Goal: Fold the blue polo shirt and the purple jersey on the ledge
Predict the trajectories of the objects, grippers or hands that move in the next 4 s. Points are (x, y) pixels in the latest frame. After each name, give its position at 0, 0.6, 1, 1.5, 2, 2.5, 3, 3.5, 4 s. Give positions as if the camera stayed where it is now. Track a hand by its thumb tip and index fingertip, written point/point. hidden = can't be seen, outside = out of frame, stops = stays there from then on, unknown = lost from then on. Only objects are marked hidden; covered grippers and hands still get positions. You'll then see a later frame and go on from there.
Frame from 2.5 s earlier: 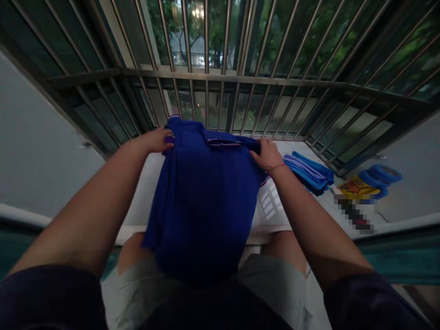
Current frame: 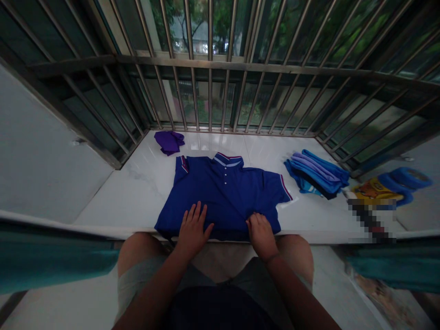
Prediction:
left hand: (210, 224)/(206, 206) (207, 190)/(206, 181) (164, 180)/(156, 175) (186, 183)/(184, 176) (189, 191)/(183, 182) unknown
right hand: (248, 220)/(247, 222) (261, 206)/(264, 197) (261, 206)/(264, 196) (261, 206)/(264, 195) (263, 199)/(265, 189) (263, 203)/(266, 193) stops

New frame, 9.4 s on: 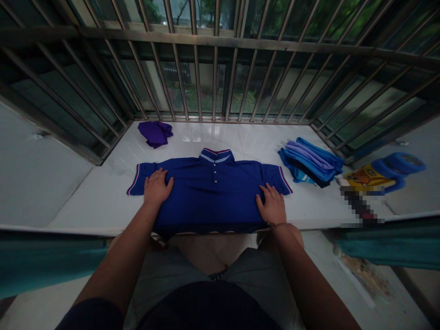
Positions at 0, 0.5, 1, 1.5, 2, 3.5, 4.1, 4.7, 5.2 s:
right hand: (258, 194)/(260, 186) (259, 194)/(260, 186) (258, 194)/(260, 186) (259, 195)/(260, 186) (259, 195)/(260, 186) (259, 195)/(260, 187) (265, 192)/(265, 188) (285, 188)/(286, 190) (254, 198)/(253, 197)

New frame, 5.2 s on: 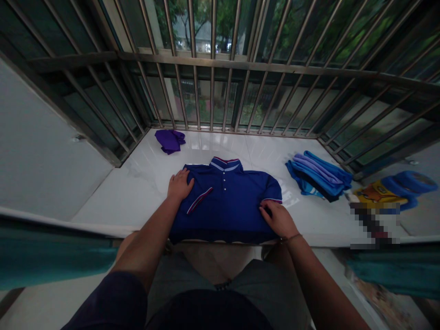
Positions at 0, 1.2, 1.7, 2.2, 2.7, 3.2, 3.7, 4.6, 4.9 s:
blue polo shirt: (225, 204) (224, 203) (224, 203) (223, 203) (222, 203) (223, 201) (225, 202) (216, 200) (216, 198)
left hand: (193, 178)/(189, 171) (192, 179)/(189, 171) (192, 179)/(189, 171) (192, 179)/(189, 171) (191, 179)/(188, 172) (192, 179)/(188, 170) (221, 177)/(225, 176) (252, 175)/(251, 173) (258, 173)/(257, 173)
right hand: (261, 208)/(260, 207) (272, 203)/(277, 195) (272, 202)/(276, 197) (271, 202)/(275, 198) (271, 202)/(273, 198) (271, 202)/(273, 194) (267, 198)/(269, 198) (262, 228)/(255, 220) (258, 227)/(257, 223)

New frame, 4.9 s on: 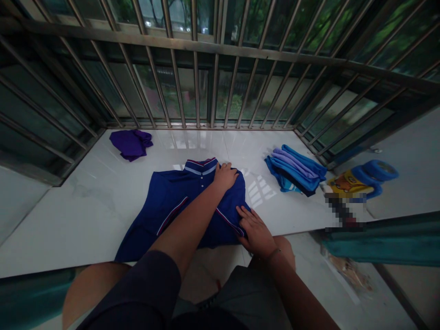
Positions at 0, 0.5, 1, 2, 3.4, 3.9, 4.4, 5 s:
blue polo shirt: (192, 207) (198, 209) (197, 211) (200, 214) (200, 216) (198, 225) (194, 246) (198, 200)
left hand: (237, 173)/(236, 172) (210, 161)/(201, 153) (197, 168)/(199, 169) (166, 178)/(167, 179) unknown
right hand: (239, 234)/(237, 229) (235, 239)/(239, 230) (236, 235)/(240, 230) (238, 177)/(233, 177) (261, 238)/(263, 237) unknown

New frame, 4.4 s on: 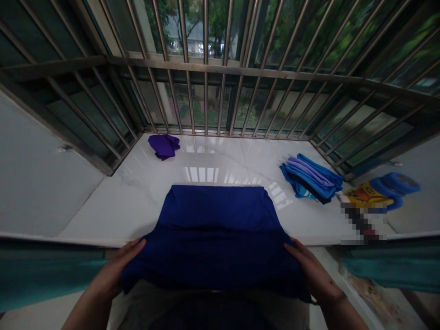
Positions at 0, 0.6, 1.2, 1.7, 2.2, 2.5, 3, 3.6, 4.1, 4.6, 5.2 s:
blue polo shirt: (217, 235) (218, 198) (219, 184) (223, 205) (225, 205) (229, 204) (231, 208) (242, 209) (226, 210) (223, 216) (253, 176)
left hand: (146, 240)/(151, 241) (187, 195)/(185, 184) (175, 175)/(174, 175) (176, 220)/(180, 212) (184, 208)/(189, 199) (189, 204)/(191, 194) (182, 201)/(186, 196) (188, 202)/(190, 198) (190, 205)/(193, 203) stops
right hand: (286, 241)/(281, 238) (251, 195)/(250, 185) (263, 183)/(264, 182) (281, 221)/(268, 210) (269, 213)/(277, 212) (278, 212)/(280, 216) (277, 205)/(286, 206) (285, 183)/(290, 183) (191, 229)/(193, 218) (206, 235)/(202, 226) (266, 149)/(265, 151)

